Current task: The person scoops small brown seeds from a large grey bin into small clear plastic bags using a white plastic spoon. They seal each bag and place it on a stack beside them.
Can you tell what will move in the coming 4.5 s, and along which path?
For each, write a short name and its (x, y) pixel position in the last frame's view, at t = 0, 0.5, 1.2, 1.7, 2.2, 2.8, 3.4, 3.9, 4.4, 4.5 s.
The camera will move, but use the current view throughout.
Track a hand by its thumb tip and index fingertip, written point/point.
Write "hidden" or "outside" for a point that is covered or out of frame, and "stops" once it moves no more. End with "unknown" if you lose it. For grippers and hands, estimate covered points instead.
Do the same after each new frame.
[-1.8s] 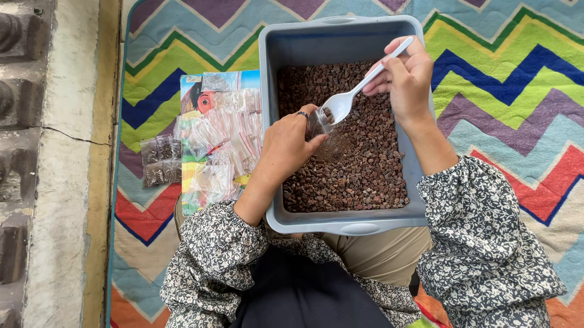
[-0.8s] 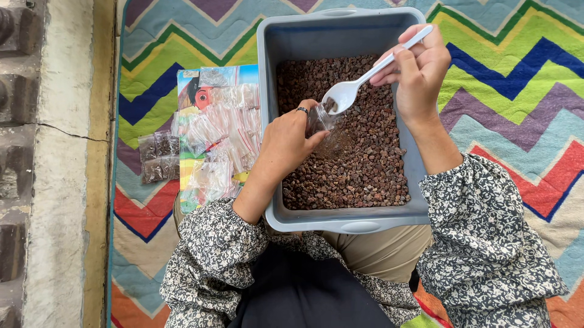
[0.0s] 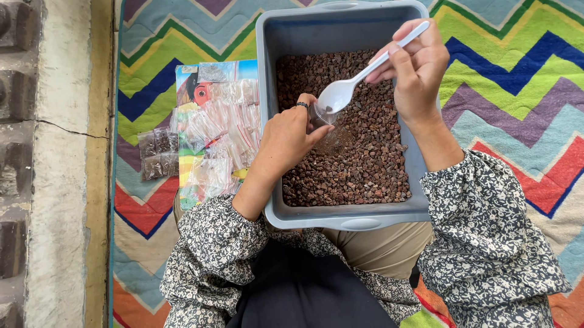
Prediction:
white plastic spoon: (361, 75) (363, 74) (340, 102) (365, 76) (367, 69) (378, 66) (352, 123) stops
small clear zip bag: (320, 115) (320, 116) (318, 108) (317, 108) (319, 111) (317, 110) (317, 107) (320, 102) (324, 113) (325, 114)
left hand: (331, 128)/(315, 107) (333, 126)/(313, 108) (328, 120)/(311, 100) (326, 118)/(310, 101) (327, 122)/(310, 104) (327, 122)/(309, 103) (329, 118)/(309, 99) (328, 115)/(314, 90) (314, 101)/(319, 97) (316, 98)/(323, 99)
right hand: (394, 44)/(397, 39) (397, 44)/(402, 37) (350, 84)/(345, 81) (396, 52)/(390, 43) (405, 41)/(407, 36) (422, 48)/(426, 45) (361, 86)/(366, 63) (334, 99)/(329, 102) stops

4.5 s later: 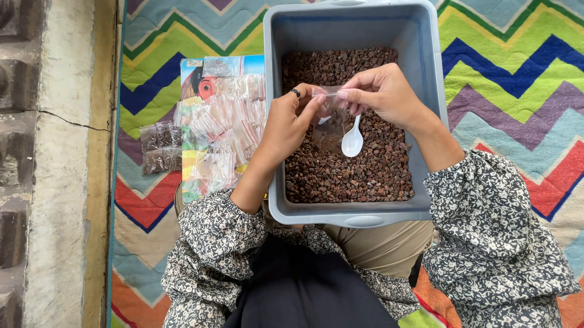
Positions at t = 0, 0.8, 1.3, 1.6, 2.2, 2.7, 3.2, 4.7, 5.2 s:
small clear zip bag: (329, 110) (324, 113) (324, 112) (325, 101) (322, 145) (65, 207) (175, 141) (191, 134) (191, 134)
left hand: (321, 95)/(328, 95) (315, 91)/(317, 100) (315, 90)/(320, 97) (330, 105)/(323, 88) (316, 168)/(310, 136) (78, 220)/(63, 200) (175, 147)/(171, 139) (185, 137)/(182, 124) (207, 126)/(204, 118)
right hand: (339, 95)/(338, 97) (331, 94)/(332, 98) (325, 92)/(328, 95) (332, 81)/(335, 96) (329, 156)/(334, 153) (101, 221)/(105, 206) (188, 146)/(195, 144) (209, 150)/(219, 123) (216, 137)/(218, 126)

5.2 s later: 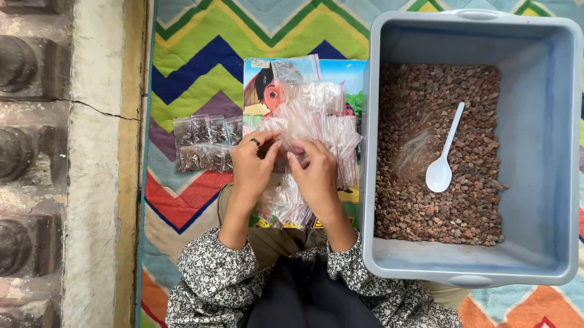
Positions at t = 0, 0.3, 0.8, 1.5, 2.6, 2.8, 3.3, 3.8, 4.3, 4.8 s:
white plastic spoon: (445, 151) (445, 151) (445, 151) (445, 151) (455, 157) (483, 151) (452, 143) (472, 137) (538, 119) (577, 148)
small clear zip bag: (285, 146) (276, 178) (365, 271) (481, 183) (441, 164) (441, 162) (443, 163) (443, 154) (440, 153) (446, 154)
left hand: (281, 143)/(280, 133) (271, 154)/(278, 143) (385, 281)/(385, 250) (494, 205)/(518, 168) (449, 180)/(448, 142) (448, 178)/(449, 142) (449, 179)/(459, 139) (447, 171)/(456, 130) (444, 172)/(448, 134) (452, 170)/(449, 139)
right hand: (290, 155)/(293, 143) (286, 163)/(288, 158) (375, 258)/(378, 256) (478, 179)/(469, 177) (460, 120)/(473, 127) (474, 117)/(478, 111) (460, 118)/(456, 113) (493, 105)/(490, 98) outside outside

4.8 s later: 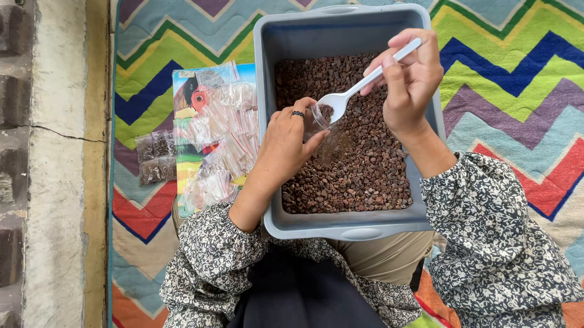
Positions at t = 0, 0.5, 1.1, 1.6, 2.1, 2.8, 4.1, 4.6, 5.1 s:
white plastic spoon: (360, 86) (371, 80) (325, 121) (354, 88) (371, 74) (360, 84) (361, 82) (344, 97) (339, 104)
right hand: (391, 54)/(394, 47) (417, 50)/(423, 47) (333, 99)/(328, 96) (380, 61)/(378, 50) (412, 43)/(415, 30) (401, 49)/(403, 40) (402, 49)/(405, 38) (360, 70)/(355, 69) (353, 73)/(350, 76)

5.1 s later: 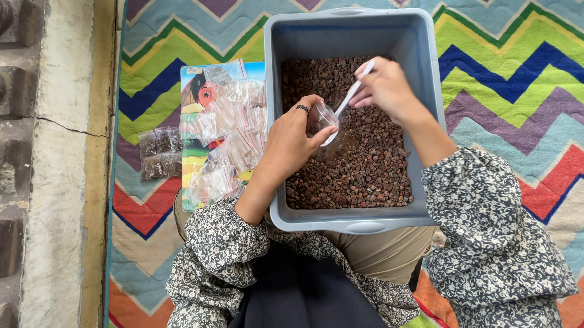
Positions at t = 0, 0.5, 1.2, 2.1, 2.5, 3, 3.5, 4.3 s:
white plastic spoon: (345, 103) (377, 77) (384, 68) (337, 119) (351, 105) (372, 75) (370, 78) (346, 124)
right hand: (359, 73)/(356, 76) (419, 41)/(415, 35) (438, 42)/(437, 39) (345, 95)/(337, 87) (366, 76)/(364, 65) (416, 39)/(424, 24) (407, 52)/(429, 20) (357, 81)/(358, 88)

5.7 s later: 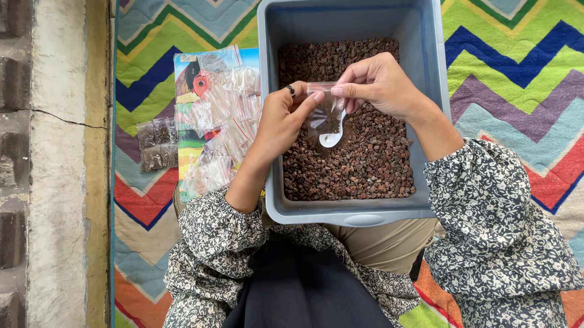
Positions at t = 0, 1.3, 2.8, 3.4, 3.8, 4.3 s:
small clear zip bag: (324, 108) (304, 129) (185, 132) (181, 128) stops
left hand: (321, 94)/(328, 93) (286, 150)/(260, 109) (180, 140)/(179, 133) (118, 152)/(115, 146) (116, 152)/(105, 144) (179, 127)/(171, 120)
right hand: (332, 92)/(334, 97) (320, 134)/(322, 132) (195, 137)/(195, 133) (73, 172)/(75, 164) (134, 148)/(149, 127) (202, 125)/(211, 123)

